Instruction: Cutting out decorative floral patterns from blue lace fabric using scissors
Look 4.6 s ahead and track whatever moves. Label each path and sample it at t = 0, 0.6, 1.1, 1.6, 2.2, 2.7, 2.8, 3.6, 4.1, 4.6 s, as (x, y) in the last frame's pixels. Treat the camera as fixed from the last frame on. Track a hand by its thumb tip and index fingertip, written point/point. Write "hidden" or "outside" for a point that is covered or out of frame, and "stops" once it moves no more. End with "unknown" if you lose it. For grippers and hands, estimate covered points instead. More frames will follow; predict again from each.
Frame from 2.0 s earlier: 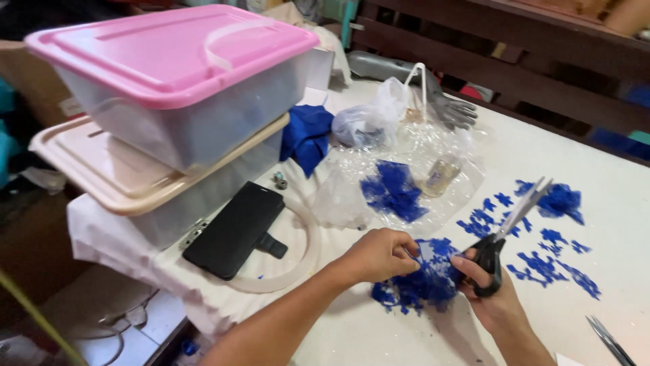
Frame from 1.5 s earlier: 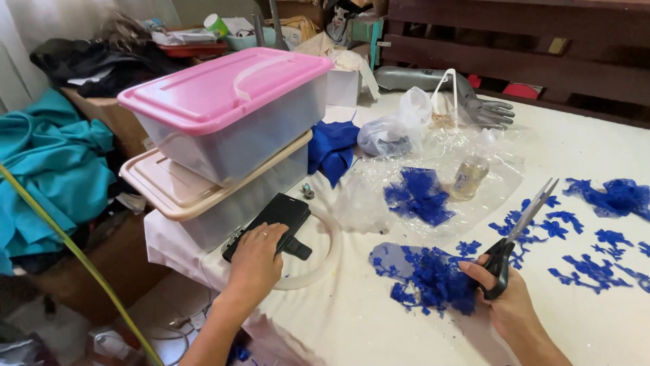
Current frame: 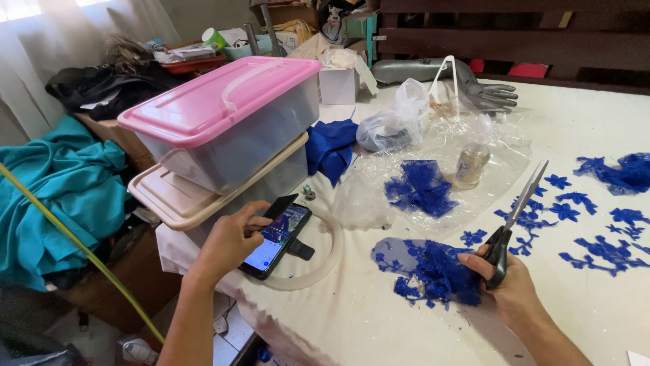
left hand: (258, 237)/(270, 208) (260, 236)/(272, 210) (260, 236)/(274, 212) (260, 236)/(275, 213) (259, 236)/(276, 215) (262, 242)/(279, 220) (264, 245)/(280, 225) (237, 270)/(263, 254) (245, 264)/(260, 253) (233, 267)/(247, 257)

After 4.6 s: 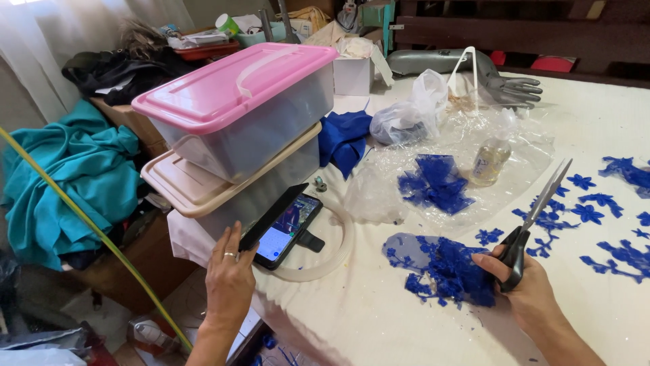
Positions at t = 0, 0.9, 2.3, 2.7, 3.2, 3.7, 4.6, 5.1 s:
left hand: (243, 256)/(256, 246) (239, 260)/(255, 243) (275, 261)/(256, 235) (286, 266)/(254, 232) (285, 265)/(256, 232) (287, 263)/(256, 229) (289, 261)/(258, 228) (288, 260)/(253, 225)

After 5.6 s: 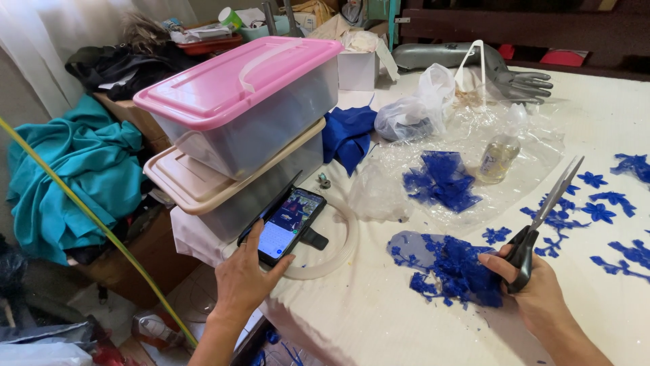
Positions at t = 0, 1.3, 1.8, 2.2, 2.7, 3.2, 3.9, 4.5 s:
black-handled scissors: (532, 229) (532, 230) (532, 230) (531, 229) (529, 228) (551, 221) (574, 210) (617, 323)
blue floral lace piece: (469, 267) (469, 267) (469, 267) (470, 267) (468, 267) (479, 266) (498, 261) (477, 249)
left hand: (291, 257)/(258, 221) (293, 252)/(272, 218) (294, 251)/(280, 217) (294, 250)/(293, 223) (347, 264)/(346, 240) (454, 273)/(456, 257) (512, 230)/(507, 253) (491, 231)/(503, 239)
right hand: (482, 256)/(499, 256) (483, 255)/(498, 257) (482, 257)/(499, 256) (482, 255)/(498, 255) (477, 255)/(495, 255) (497, 250)/(515, 249) (512, 242)/(530, 238) (596, 362)/(613, 365)

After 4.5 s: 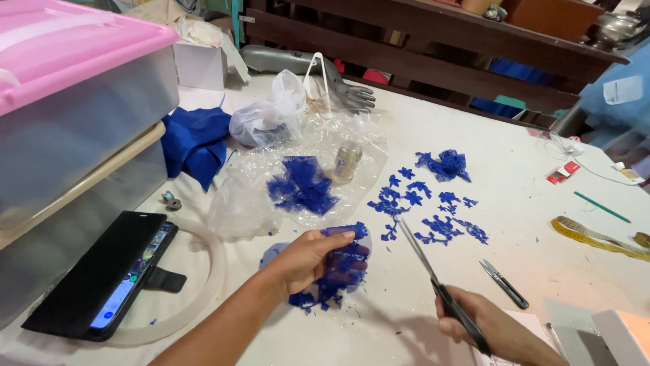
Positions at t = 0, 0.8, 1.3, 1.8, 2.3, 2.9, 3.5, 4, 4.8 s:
black-handled scissors: (440, 288) (424, 331) (420, 329) (420, 328) (420, 328) (417, 330) (415, 330) (416, 328) (419, 322)
blue floral lace piece: (345, 254) (345, 262) (345, 264) (345, 264) (345, 263) (345, 266) (349, 270) (348, 271) (348, 276)
left hand: (355, 236)/(363, 240) (351, 240)/(362, 248) (352, 240)/(361, 253) (349, 237)/(360, 250) (350, 237)/(361, 251) (351, 242)/(363, 254) (356, 251)/(368, 262) (357, 251)/(369, 266) (359, 253)/(367, 267)
right hand: (433, 323)/(441, 321) (436, 363)/(458, 362) (432, 361)/(452, 361) outside/(453, 364) outside/(456, 363) (430, 364)/(450, 362) (433, 364)/(450, 356) (430, 364)/(452, 355) (433, 363)/(453, 345)

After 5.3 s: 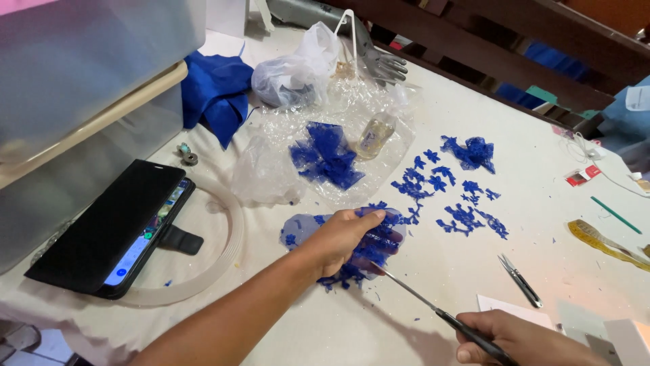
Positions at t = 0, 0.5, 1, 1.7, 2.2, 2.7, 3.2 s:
black-handled scissors: (439, 312) (433, 312) (426, 312) (420, 307) (416, 311) (416, 309) (407, 308)
blue floral lace piece: (377, 240) (374, 229) (371, 224) (369, 221) (368, 216) (367, 214) (364, 205)
left hand: (383, 211)/(394, 220) (377, 201)/(389, 212) (371, 196)/(382, 202) (367, 194)/(384, 204) (363, 192)/(375, 200) (362, 190)/(373, 197) (353, 185)/(369, 190)
right hand: (445, 348)/(459, 357) (441, 338)/(437, 345) (430, 343)/(422, 344) (419, 345)/(426, 343) (413, 342)/(419, 346) (412, 341)/(421, 345) (408, 339)/(405, 342)

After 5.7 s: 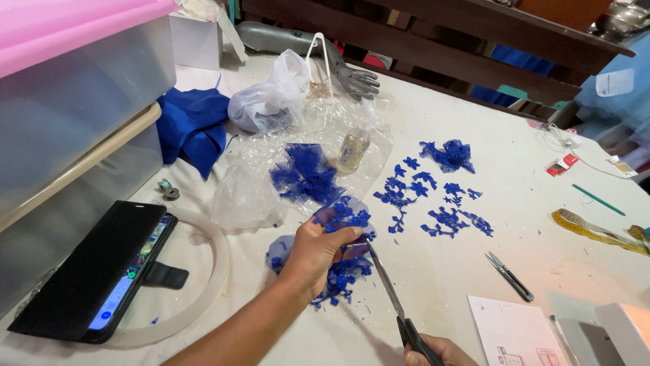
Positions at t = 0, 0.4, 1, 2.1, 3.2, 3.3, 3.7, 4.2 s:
black-handled scissors: hidden (411, 318) (415, 322) (424, 346) (427, 334) (426, 334) (421, 329) (422, 325)
blue floral lace piece: (347, 224) (349, 227) (348, 233) (351, 258) (351, 266) stops
left hand: (361, 228)/(343, 212) (363, 234)/(346, 214) (365, 246)/(352, 216) (358, 273)/(357, 248) (359, 283)/(359, 260) (359, 284)/(359, 261) (358, 291)/(359, 266) (360, 290)/(359, 266)

